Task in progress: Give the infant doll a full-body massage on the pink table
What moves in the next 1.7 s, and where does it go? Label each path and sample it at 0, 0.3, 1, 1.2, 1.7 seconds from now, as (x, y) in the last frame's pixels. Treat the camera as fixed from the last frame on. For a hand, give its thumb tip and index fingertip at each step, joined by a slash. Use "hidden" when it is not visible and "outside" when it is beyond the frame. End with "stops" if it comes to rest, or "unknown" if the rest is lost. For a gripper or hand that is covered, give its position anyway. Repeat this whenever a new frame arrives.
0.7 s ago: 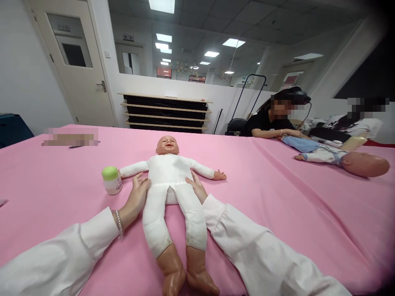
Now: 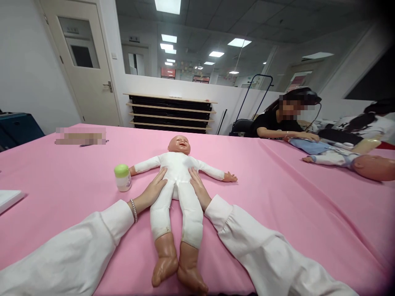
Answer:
infant doll with white cloth body: (177, 182) (177, 173) stops
small white bottle with green cap: (123, 178) (133, 181) (158, 189) (163, 194) (134, 177)
left hand: (167, 180)/(167, 169) (141, 172)/(136, 156) (157, 190)/(163, 181) (158, 196)/(173, 194) (142, 174)/(130, 161)
right hand: (190, 177)/(187, 169) (194, 186)/(187, 174) (179, 173)/(168, 169) (178, 178)/(163, 178) (178, 178)/(163, 181)

